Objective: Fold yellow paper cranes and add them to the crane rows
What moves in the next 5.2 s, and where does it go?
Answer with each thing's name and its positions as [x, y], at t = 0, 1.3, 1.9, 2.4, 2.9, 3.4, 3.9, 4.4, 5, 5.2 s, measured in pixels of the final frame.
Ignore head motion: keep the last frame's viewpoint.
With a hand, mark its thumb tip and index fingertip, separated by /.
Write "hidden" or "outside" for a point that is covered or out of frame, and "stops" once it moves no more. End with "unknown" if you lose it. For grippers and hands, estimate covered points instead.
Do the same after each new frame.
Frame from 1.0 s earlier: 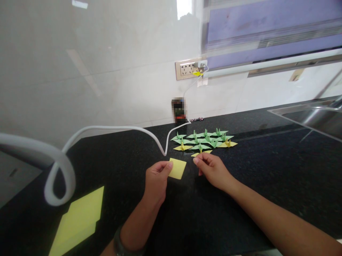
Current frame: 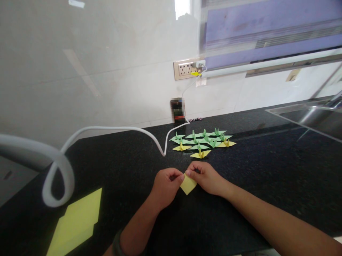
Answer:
small folded yellow origami paper: [188, 184] [186, 178] [188, 174] [189, 178] [189, 178] [184, 176] [187, 176] [180, 182] stops
left hand: [184, 176]/[185, 179] [182, 171]/[183, 175] [177, 166]/[184, 169] [181, 168]/[187, 171] [181, 169]/[186, 171] [182, 170]/[184, 174] [184, 173]/[188, 172] [180, 171]/[185, 170] [179, 171]/[184, 172] [182, 170]/[185, 175]
right hand: [187, 172]/[189, 177] [187, 172]/[189, 178] [189, 165]/[190, 176] [188, 168]/[189, 178] [188, 168]/[189, 177] [191, 164]/[189, 176] [190, 165]/[187, 164] [194, 175]/[183, 173] [195, 177]/[184, 176] [196, 178]/[184, 177]

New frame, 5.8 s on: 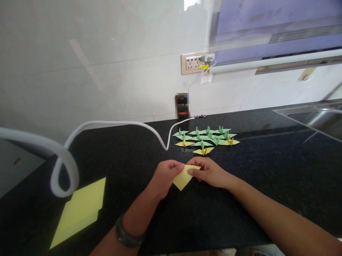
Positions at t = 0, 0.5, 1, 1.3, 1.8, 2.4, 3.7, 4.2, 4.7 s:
small folded yellow origami paper: [184, 176] [183, 176] [184, 177] [185, 176] [186, 179] [184, 175] [186, 167] [181, 170] [182, 170]
left hand: [185, 166]/[185, 169] [181, 161]/[186, 167] [187, 167]/[185, 171] [186, 167]/[185, 169] [187, 170]/[187, 174] [185, 166]/[184, 168] [183, 162]/[187, 162] [180, 161]/[183, 163] [181, 162]/[184, 163]
right hand: [189, 172]/[187, 169] [190, 171]/[192, 173] [190, 172]/[192, 175] [190, 171]/[192, 175] [193, 172]/[193, 177] [188, 167]/[189, 168] [195, 160]/[189, 155] [196, 169]/[185, 164] [196, 169]/[185, 165]

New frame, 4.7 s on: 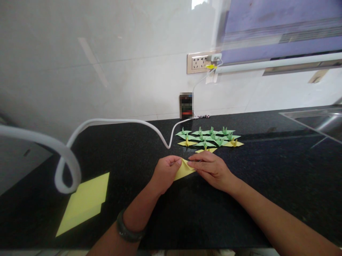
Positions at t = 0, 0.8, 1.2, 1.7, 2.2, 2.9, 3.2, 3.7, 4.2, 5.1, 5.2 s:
small folded yellow origami paper: [184, 169] [182, 169] [182, 168] [181, 170] [188, 175] [178, 164] [188, 170] [188, 167] [190, 164] [194, 157] [194, 156]
left hand: [184, 161]/[186, 162] [182, 160]/[185, 161] [181, 159]/[184, 160] [184, 161]/[184, 163] [190, 166]/[189, 168] [177, 155]/[176, 159] [187, 162]/[187, 164] [184, 161]/[183, 165] [188, 161]/[188, 168] [188, 163]/[185, 174] [188, 163]/[185, 176]
right hand: [198, 169]/[187, 164] [195, 174]/[185, 169] [195, 176]/[187, 169] [192, 178]/[185, 172] [191, 168]/[191, 172] [200, 164]/[200, 169] [187, 171]/[190, 173] [191, 164]/[195, 170] [191, 163]/[191, 167] [195, 159]/[197, 165] [197, 158]/[198, 165]

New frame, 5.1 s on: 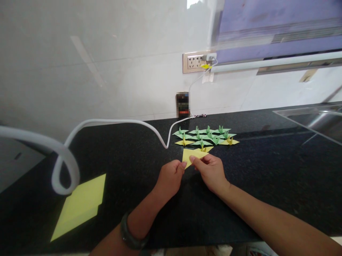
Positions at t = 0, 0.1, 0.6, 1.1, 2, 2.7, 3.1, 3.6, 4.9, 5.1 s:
small folded yellow origami paper: [190, 156] [190, 155] [186, 165] [188, 167] [184, 165] [183, 164] [188, 162] [193, 168] [196, 167] [196, 168]
left hand: [185, 162]/[182, 173] [185, 162]/[182, 175] [181, 159]/[181, 163] [183, 161]/[185, 166] [182, 158]/[184, 162] [180, 158]/[182, 161] [180, 158]/[183, 161] [183, 157]/[189, 172] [188, 167]/[189, 175] [189, 169]/[189, 178]
right hand: [192, 158]/[194, 164] [193, 157]/[194, 164] [187, 164]/[186, 166] [192, 157]/[192, 161] [187, 167]/[186, 166] [187, 168]/[187, 166] [189, 164]/[188, 162] [193, 168]/[190, 168] [193, 158]/[192, 158] [192, 162]/[192, 161]

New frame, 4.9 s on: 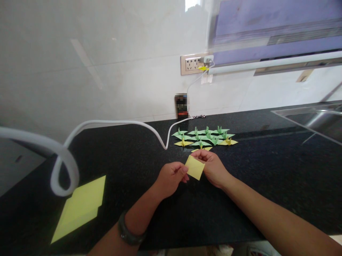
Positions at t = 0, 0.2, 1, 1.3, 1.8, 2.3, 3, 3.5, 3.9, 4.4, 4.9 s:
small folded yellow origami paper: [195, 167] [196, 168] [186, 157] [187, 158] [189, 163] [189, 165] [189, 164] [185, 155] [185, 156] [191, 159] [189, 162]
left hand: [188, 167]/[189, 176] [189, 169]/[189, 178] [184, 163]/[186, 169] [188, 167]/[189, 171] [191, 169]/[192, 172] [187, 164]/[190, 170] [191, 169]/[191, 170] [187, 164]/[189, 167] [189, 166]/[188, 171] [190, 171]/[191, 177] [191, 172]/[192, 173]
right hand: [192, 159]/[192, 159] [192, 163]/[192, 161] [193, 159]/[191, 160] [193, 158]/[192, 164] [193, 158]/[192, 164] [192, 161]/[192, 167] [193, 159]/[192, 163] [188, 164]/[188, 165] [192, 160]/[194, 164] [188, 166]/[188, 165] [193, 161]/[192, 162]

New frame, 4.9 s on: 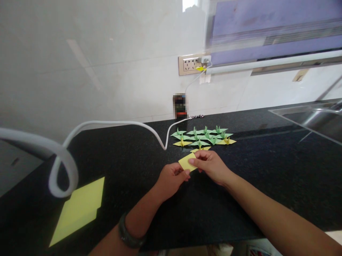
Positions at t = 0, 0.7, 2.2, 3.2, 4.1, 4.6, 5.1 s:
small folded yellow origami paper: [188, 162] [183, 158] [186, 167] [182, 161] stops
left hand: [190, 172]/[191, 173] [187, 166]/[187, 165] [183, 162]/[184, 163] [179, 159]/[181, 157] [178, 158]/[179, 158] stops
right hand: [192, 161]/[191, 162] [194, 161]/[193, 157] [190, 161]/[188, 156] [192, 162]/[187, 156] [191, 162]/[185, 152] stops

